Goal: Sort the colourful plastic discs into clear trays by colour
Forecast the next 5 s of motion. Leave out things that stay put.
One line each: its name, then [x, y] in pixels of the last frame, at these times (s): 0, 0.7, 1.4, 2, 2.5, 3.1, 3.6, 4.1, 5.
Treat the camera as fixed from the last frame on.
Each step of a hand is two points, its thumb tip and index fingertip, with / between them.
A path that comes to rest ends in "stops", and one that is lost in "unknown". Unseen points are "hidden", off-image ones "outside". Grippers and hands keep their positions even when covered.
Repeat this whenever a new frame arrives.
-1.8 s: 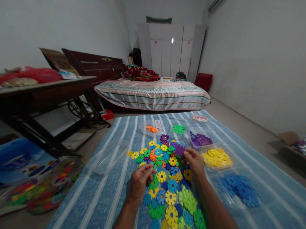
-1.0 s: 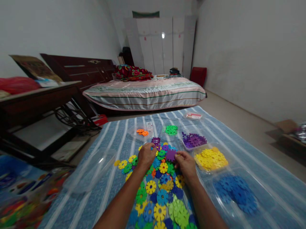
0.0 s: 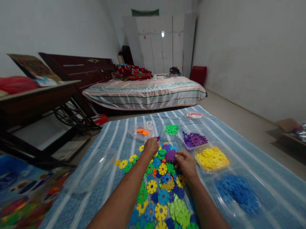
solid purple square piece: [171, 155] [171, 159] [170, 173] [167, 173] [167, 174] [165, 173] [165, 173] [165, 173] [163, 181]
purple lattice square piece: [157, 139] [151, 166] [151, 180] [150, 178] [150, 176] [151, 176] [150, 175] [151, 176] [152, 178]
left hand: [157, 143]/[158, 143] [149, 163]/[149, 159] [147, 173]/[150, 171] [146, 178]/[142, 176] [147, 180]/[143, 172] [150, 180]/[146, 170] [151, 179]/[147, 171] stops
right hand: [174, 154]/[175, 155] [176, 157]/[175, 155] [172, 167]/[171, 166] [170, 168]/[170, 167] [169, 169]/[169, 167] [168, 167]/[168, 166] [168, 166]/[168, 165] [167, 167]/[167, 166] [165, 174]/[165, 171]

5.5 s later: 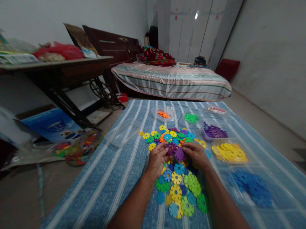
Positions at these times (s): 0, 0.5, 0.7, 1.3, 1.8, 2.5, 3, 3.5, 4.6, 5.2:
left hand: [169, 149]/[168, 144] [169, 149]/[167, 143] [169, 148]/[167, 144] [170, 148]/[168, 144] [171, 149]/[168, 145] [176, 154]/[170, 147] [175, 154]/[170, 147] [175, 154]/[171, 148] [177, 157]/[172, 145] [170, 147]/[171, 145]
right hand: [182, 148]/[181, 148] [182, 149]/[181, 148] [181, 150]/[181, 149] [181, 151]/[180, 150] stops

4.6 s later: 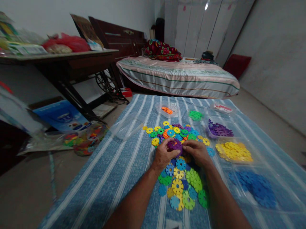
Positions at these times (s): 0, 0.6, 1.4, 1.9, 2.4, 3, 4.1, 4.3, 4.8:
left hand: [179, 152]/[175, 140] [173, 142]/[174, 140] [177, 147]/[173, 140] [177, 147]/[173, 140] [173, 144]/[173, 140] [170, 145]/[169, 137] [171, 146]/[170, 138] stops

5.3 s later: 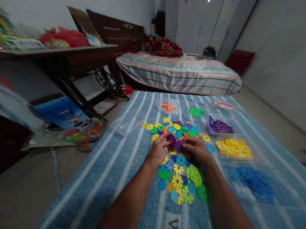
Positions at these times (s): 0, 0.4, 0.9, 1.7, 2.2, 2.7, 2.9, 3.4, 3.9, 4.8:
left hand: [171, 143]/[170, 135] [171, 140]/[170, 135] [173, 139]/[171, 134] [177, 143]/[171, 134] stops

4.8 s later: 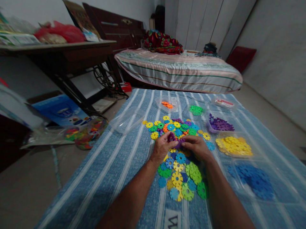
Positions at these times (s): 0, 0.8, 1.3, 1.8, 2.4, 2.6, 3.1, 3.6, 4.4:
purple lattice square piece: [172, 138] [171, 138] [171, 138] [169, 138] [170, 138] [170, 138] [168, 138] [167, 138] [162, 136]
left hand: [178, 142]/[175, 136] [178, 142]/[173, 134] [178, 141]/[172, 133] [178, 141]/[170, 136] [176, 139]/[171, 135] [176, 139]/[170, 135] [175, 138]/[168, 134] [172, 139]/[167, 136] [166, 136]/[163, 135]

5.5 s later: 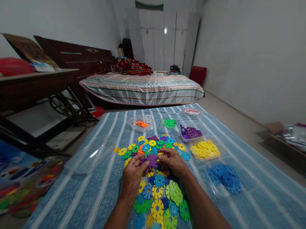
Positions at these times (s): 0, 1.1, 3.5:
left hand: [150, 161]/[143, 157] [167, 140]/[166, 141] [187, 132]/[192, 125]

